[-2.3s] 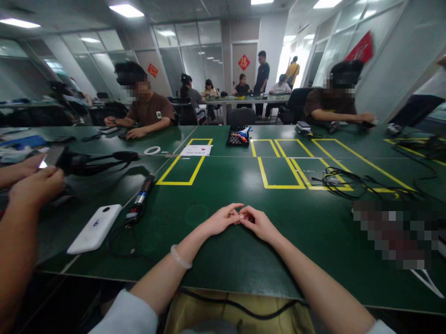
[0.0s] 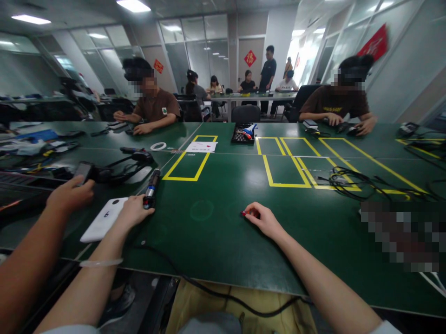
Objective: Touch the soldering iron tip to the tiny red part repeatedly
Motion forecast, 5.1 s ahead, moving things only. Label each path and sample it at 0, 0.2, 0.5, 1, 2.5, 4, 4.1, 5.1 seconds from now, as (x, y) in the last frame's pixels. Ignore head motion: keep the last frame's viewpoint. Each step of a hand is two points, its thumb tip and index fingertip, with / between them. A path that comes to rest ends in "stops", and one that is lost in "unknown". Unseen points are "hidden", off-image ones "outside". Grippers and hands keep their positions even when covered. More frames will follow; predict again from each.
black corded soldering iron with blue label: (151, 189) (158, 188) (193, 187) (247, 192) (194, 189) (148, 191) stops
left hand: (153, 208)/(147, 198) (165, 205)/(157, 196) (197, 205)/(191, 193) (242, 214)/(242, 196) (194, 204)/(187, 191) (247, 209)/(248, 198) (249, 210)/(250, 199) (248, 214)/(246, 210)

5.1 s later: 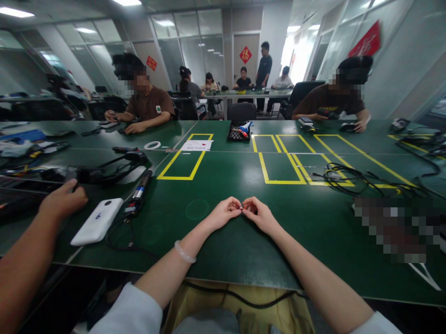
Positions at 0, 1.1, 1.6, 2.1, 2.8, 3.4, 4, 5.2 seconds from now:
black corded soldering iron with blue label: (139, 192) (140, 190) (184, 188) (238, 191) (240, 190) (191, 188) (139, 190) (139, 192)
left hand: (243, 212)/(241, 208) (144, 208)/(136, 200) (190, 207)/(183, 196) (239, 215)/(236, 197) (242, 210)/(237, 192) (191, 205)/(187, 190) (142, 204)/(134, 196) (236, 203)/(239, 203)

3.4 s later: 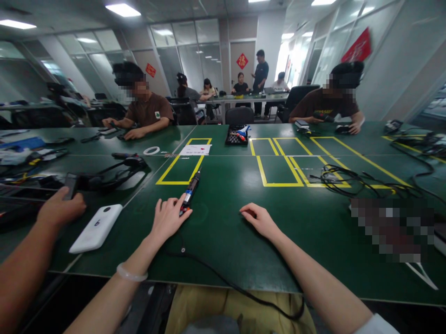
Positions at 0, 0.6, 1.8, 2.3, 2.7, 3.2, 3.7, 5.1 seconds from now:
black corded soldering iron with blue label: (190, 193) (138, 197) (138, 199) (138, 199) (138, 199) (138, 199) hidden (237, 196)
left hand: (190, 210)/(186, 196) (141, 211)/(133, 202) (234, 207)/(237, 207) (239, 215)/(237, 212) (239, 218)/(237, 213) (183, 202)/(180, 193) unknown

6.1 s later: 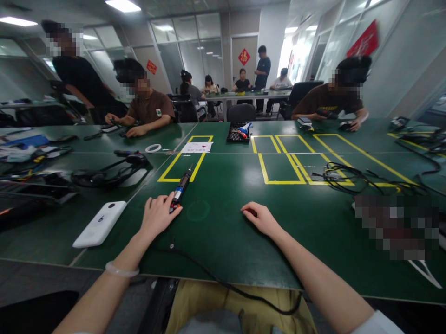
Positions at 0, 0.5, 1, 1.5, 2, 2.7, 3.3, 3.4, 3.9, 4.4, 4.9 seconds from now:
black corded soldering iron with blue label: (180, 190) (151, 190) (149, 190) (149, 190) (149, 190) (149, 190) (149, 190) (149, 190) (161, 190) (223, 191) (238, 192)
left hand: (180, 207)/(174, 194) (151, 205)/(143, 195) (187, 195)/(186, 194) (241, 208)/(244, 200) (240, 206)/(240, 210) (241, 214)/(239, 209) (165, 200)/(155, 189) (155, 205)/(144, 195) (170, 208)/(161, 198) (229, 212)/(223, 197) (240, 215)/(238, 195)

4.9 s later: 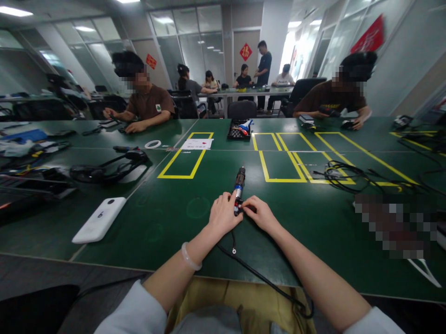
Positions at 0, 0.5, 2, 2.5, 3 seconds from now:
black corded soldering iron with blue label: (239, 189) (235, 188) (138, 191) stops

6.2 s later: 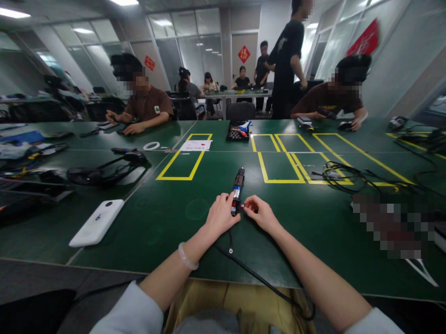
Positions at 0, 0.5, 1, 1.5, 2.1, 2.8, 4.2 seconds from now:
black corded soldering iron with blue label: (237, 190) (239, 191) (218, 191) (154, 191) (141, 187) (138, 193) (138, 193)
left hand: (238, 214)/(235, 195) (242, 212)/(237, 193) (218, 210)/(214, 193) (155, 205)/(147, 193) (149, 200)/(143, 200) (241, 210)/(242, 198) (241, 214)/(239, 211)
right hand: (245, 209)/(245, 206) (245, 209)/(242, 209) stops

